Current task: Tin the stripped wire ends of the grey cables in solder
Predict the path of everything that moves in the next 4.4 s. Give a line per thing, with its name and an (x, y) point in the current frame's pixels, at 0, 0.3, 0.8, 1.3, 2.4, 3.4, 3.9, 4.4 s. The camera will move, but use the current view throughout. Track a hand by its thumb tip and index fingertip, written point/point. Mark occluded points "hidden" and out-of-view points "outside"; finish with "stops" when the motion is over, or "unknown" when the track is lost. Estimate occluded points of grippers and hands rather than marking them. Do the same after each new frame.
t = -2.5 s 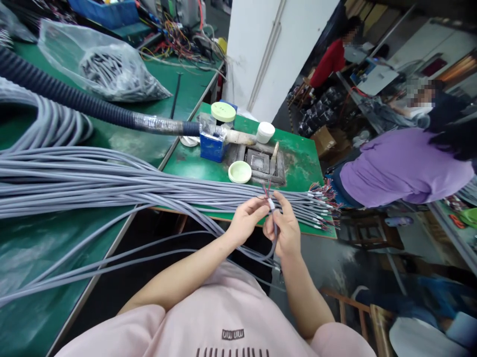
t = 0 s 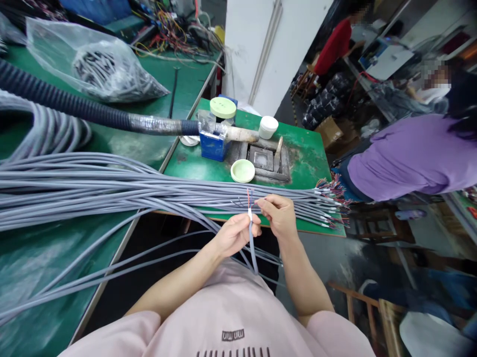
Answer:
grey cable with stripped wire ends: (252, 246) (250, 245) (248, 245) (248, 237) (246, 240) (285, 175) (270, 171) (266, 172)
left hand: (251, 217)/(258, 222) (248, 216)/(255, 222) (246, 217)/(254, 225) (243, 207)/(253, 209) (241, 213)/(251, 217) (213, 187)/(219, 183) (207, 183)/(211, 183) (208, 184)/(213, 184)
right hand: (257, 200)/(258, 208) (259, 198)/(257, 199) (257, 201)/(255, 203) (262, 216)/(252, 213) (246, 193)/(251, 199) (270, 164)/(263, 161) (248, 159)/(245, 161) (244, 163)/(242, 165)

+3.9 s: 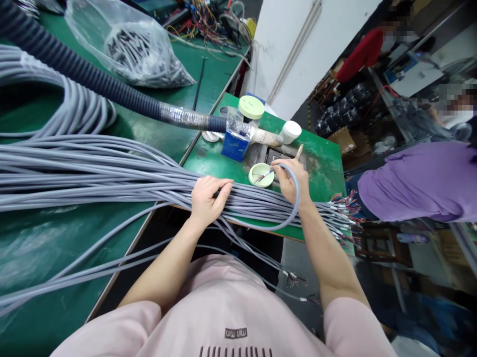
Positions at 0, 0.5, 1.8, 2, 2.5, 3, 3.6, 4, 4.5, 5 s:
grey cable with stripped wire ends: (295, 181) (291, 182) (301, 158) (309, 157) (288, 235) (272, 256) (274, 261) stops
left hand: (230, 185)/(234, 185) (232, 186)/(235, 186) (231, 186)/(234, 184) (231, 185)/(234, 184) (272, 207)/(275, 227) (278, 223)/(281, 231) stops
right hand: (275, 166)/(270, 167) (269, 169)/(266, 170) (294, 148)/(291, 151) (299, 147)/(295, 149) (283, 233)/(274, 227) (275, 259)/(263, 259) (279, 263)/(264, 264) (279, 266)/(263, 264) (278, 265)/(262, 264) (281, 266)/(266, 262)

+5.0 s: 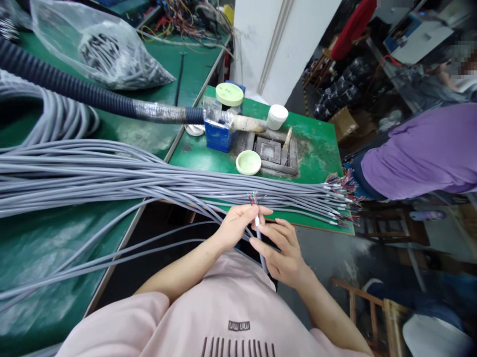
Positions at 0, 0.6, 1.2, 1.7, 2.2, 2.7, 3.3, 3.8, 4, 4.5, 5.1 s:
grey cable with stripped wire ends: hidden hidden (322, 233) (306, 243) (284, 257) (274, 256) (270, 251) (268, 248) (268, 248) (287, 253) (295, 245)
left hand: (258, 207)/(270, 214) (273, 220)/(277, 213) (292, 231)/(292, 229) (296, 231)/(293, 233) (293, 232)/(286, 233) (280, 208)/(276, 208) (282, 208)/(278, 202) (280, 206)/(277, 201) (285, 207)/(278, 202) (284, 226)/(290, 225) (285, 222)/(283, 222)
right hand: (268, 247)/(250, 244) (316, 275)/(310, 264) (321, 232)/(309, 226) (307, 239)/(291, 231) (281, 255)/(262, 251) (270, 237)/(262, 247) (265, 232)/(259, 244) (263, 229)/(259, 242) (262, 229)/(259, 243) (295, 222)/(285, 243) (292, 224)/(286, 222)

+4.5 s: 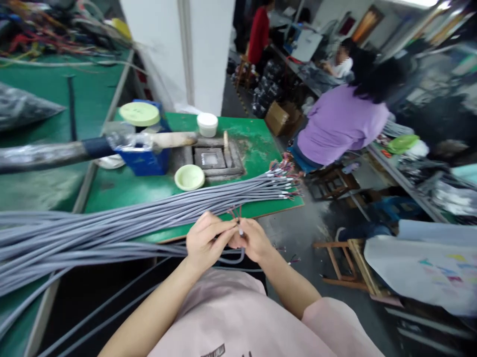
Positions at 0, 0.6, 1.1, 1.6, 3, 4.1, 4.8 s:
grey cable with stripped wire ends: (242, 251) (249, 239) (246, 202) (229, 192) (232, 170) (231, 175) (224, 230)
left hand: (234, 227)/(236, 225) (233, 223)/(231, 224) (202, 211)/(200, 204) (198, 213)/(201, 211) (200, 213)/(203, 208) (200, 214)/(202, 209) (198, 206)/(200, 206)
right hand: (241, 220)/(242, 242) (239, 223)/(236, 222) (219, 177)/(222, 183) (189, 176)/(191, 175) (217, 154)/(219, 154) (213, 158)/(220, 164) (199, 204)/(205, 209)

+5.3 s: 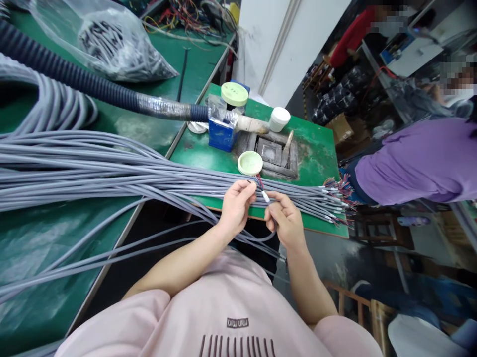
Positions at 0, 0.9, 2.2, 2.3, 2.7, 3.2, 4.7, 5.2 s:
grey cable with stripped wire ends: (275, 220) (273, 237) (265, 238) (264, 238) (259, 222) (292, 194) (287, 160) (282, 165)
left hand: (259, 187)/(253, 192) (282, 222)/(280, 224) (271, 220)/(272, 223) (271, 219)/(271, 221) (262, 200)/(262, 201) (248, 192)/(251, 184) (253, 183)/(250, 185) (249, 186)/(246, 190)
right hand: (269, 203)/(266, 193) (277, 198)/(274, 205) (272, 199)/(270, 200) (270, 196)/(271, 199) (277, 203)/(272, 198) (281, 190)/(281, 178) (269, 154)/(265, 161) (263, 161)/(262, 168)

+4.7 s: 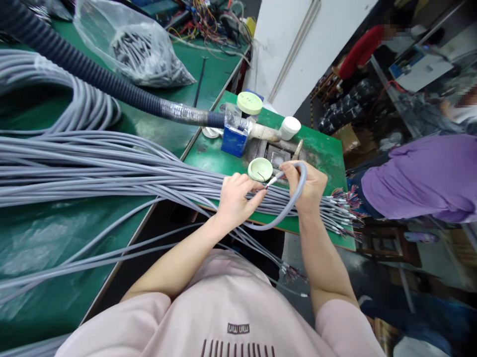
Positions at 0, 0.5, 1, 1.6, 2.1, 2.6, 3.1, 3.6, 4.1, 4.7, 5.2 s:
grey cable with stripped wire ends: (302, 171) (296, 174) (309, 167) (288, 159) (281, 160) (309, 145) (302, 147) (295, 148) (318, 164) (289, 251) (288, 261)
left hand: (266, 190)/(262, 192) (262, 193)/(258, 197) (249, 186)/(247, 186) (234, 181)/(234, 181) (233, 181)/(233, 181) (234, 180)/(234, 180) (234, 181)/(234, 181) (235, 181)/(235, 181) (236, 182)/(237, 182) (283, 226)/(284, 221) (280, 230)/(282, 226)
right hand: (285, 164)/(279, 169) (277, 170)/(275, 176) (290, 162)/(286, 167) (273, 150)/(270, 155) (266, 150)/(264, 156) (295, 137)/(290, 143) (298, 137)/(294, 144) (293, 137)/(289, 144) (305, 157)/(298, 153) (284, 252)/(280, 249) (286, 258)/(277, 256)

